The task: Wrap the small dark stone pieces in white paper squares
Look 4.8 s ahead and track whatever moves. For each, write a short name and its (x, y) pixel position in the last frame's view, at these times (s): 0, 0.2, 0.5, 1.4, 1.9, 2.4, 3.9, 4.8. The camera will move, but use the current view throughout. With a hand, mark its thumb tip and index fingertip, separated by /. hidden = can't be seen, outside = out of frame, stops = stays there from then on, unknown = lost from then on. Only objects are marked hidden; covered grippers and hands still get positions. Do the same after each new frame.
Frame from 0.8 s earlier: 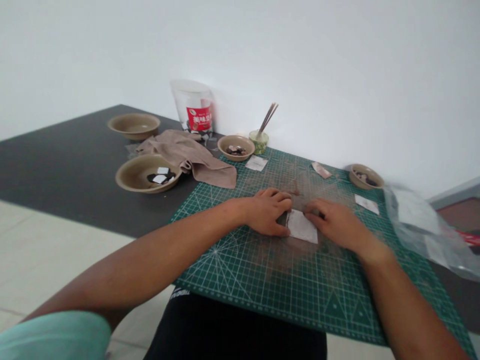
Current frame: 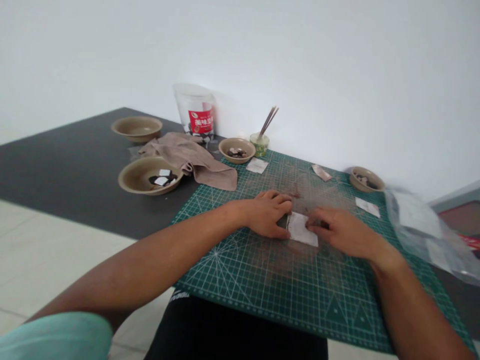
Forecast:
small dark stone piece: (311, 222) (306, 211) (297, 220) (308, 222) (298, 227) (312, 211) (306, 233) (308, 216)

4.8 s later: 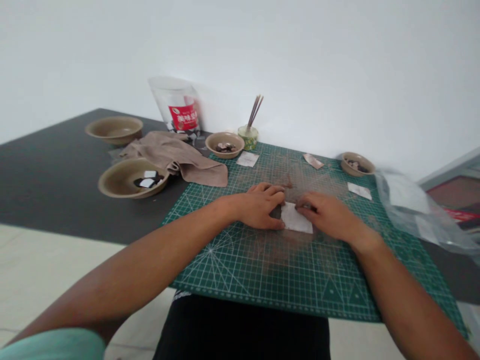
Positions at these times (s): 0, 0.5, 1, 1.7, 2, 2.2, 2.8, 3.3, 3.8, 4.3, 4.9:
small dark stone piece: (301, 206) (297, 219) (302, 205) (301, 203) (295, 210) (303, 221) (303, 202) (301, 223) (302, 201) (303, 222) (310, 210)

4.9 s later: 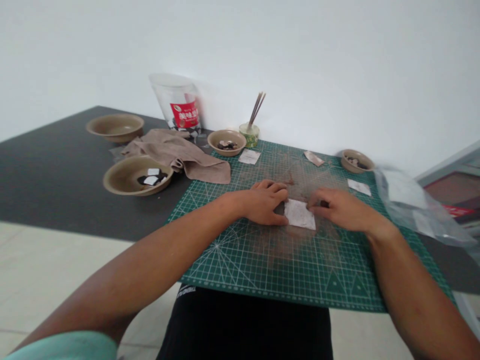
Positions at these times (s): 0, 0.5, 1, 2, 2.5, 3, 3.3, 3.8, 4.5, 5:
small dark stone piece: (312, 205) (301, 208) (302, 218) (301, 218) (298, 211) (296, 216) (299, 218) (298, 204) (296, 205) (309, 212)
right hand: (306, 212)/(306, 215) (304, 214)/(302, 216) (301, 215)/(298, 219) (299, 217)/(297, 220) (299, 217)/(295, 221) (297, 218)/(293, 221) (297, 219)/(295, 222) (301, 213)/(297, 215) (301, 211)/(300, 215) (302, 218)/(301, 221)

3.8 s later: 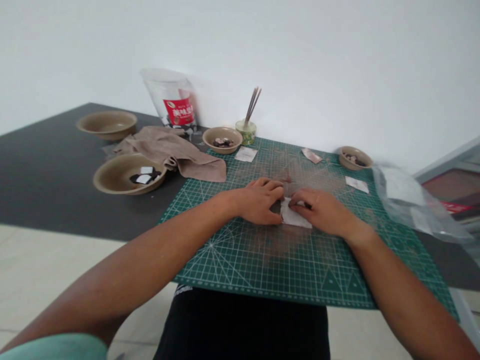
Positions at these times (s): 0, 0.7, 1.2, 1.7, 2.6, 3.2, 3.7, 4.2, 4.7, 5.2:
small dark stone piece: (295, 203) (293, 203) (306, 211) (293, 214) (306, 203) (299, 196) (309, 219) (292, 206) (306, 207) (294, 217)
right hand: (298, 211)/(295, 213) (299, 210)/(297, 214) (300, 217)/(298, 220) (299, 214)/(297, 216) (299, 211)/(297, 214) (299, 208)/(297, 211) (302, 218)/(302, 220) (298, 212)/(295, 214) (301, 214)/(299, 217) (298, 217)/(296, 219)

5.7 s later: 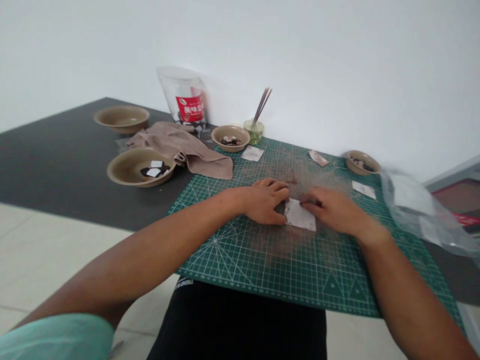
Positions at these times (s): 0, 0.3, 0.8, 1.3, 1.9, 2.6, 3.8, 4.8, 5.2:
small dark stone piece: (305, 199) (299, 204) (308, 216) (297, 205) (298, 218) (298, 221) (312, 212) (312, 190) (314, 187)
left hand: (287, 224)/(288, 204) (287, 224)/(288, 204) (286, 224)/(288, 204) (287, 224)/(288, 204) (286, 225)/(288, 204) (286, 224)/(288, 204) (286, 224)/(288, 204) (315, 201)/(310, 189) (312, 195)/(316, 186)
right hand: (305, 213)/(303, 215) (303, 213)/(299, 216) (302, 217)/(300, 220) (303, 211)/(300, 214) (301, 216)/(299, 219) (303, 219)/(301, 222) (306, 216)/(304, 219) (319, 190)/(325, 196) (323, 191)/(323, 194)

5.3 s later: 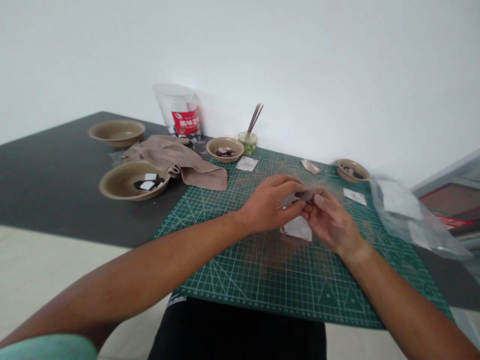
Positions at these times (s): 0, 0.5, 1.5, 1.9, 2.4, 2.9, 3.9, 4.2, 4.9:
small dark stone piece: (304, 196) (302, 200) (299, 206) (264, 268) (266, 262) (265, 259) (302, 195) (302, 199) (302, 200)
left hand: (301, 203)/(306, 195) (312, 211)/(315, 201) (310, 189)/(302, 203) (289, 168)/(292, 181) (290, 170)/(293, 185) (291, 171)/(293, 186) (304, 204)/(308, 195) (304, 208)/(306, 199) (307, 212)/(304, 199)
right hand: (313, 197)/(310, 200) (310, 204)/(307, 197) (305, 212)/(300, 202) (272, 277)/(266, 275) (272, 270)/(267, 271) (269, 271)/(264, 274) (311, 198)/(312, 200) (310, 201)/(309, 201) (310, 204)/(309, 203)

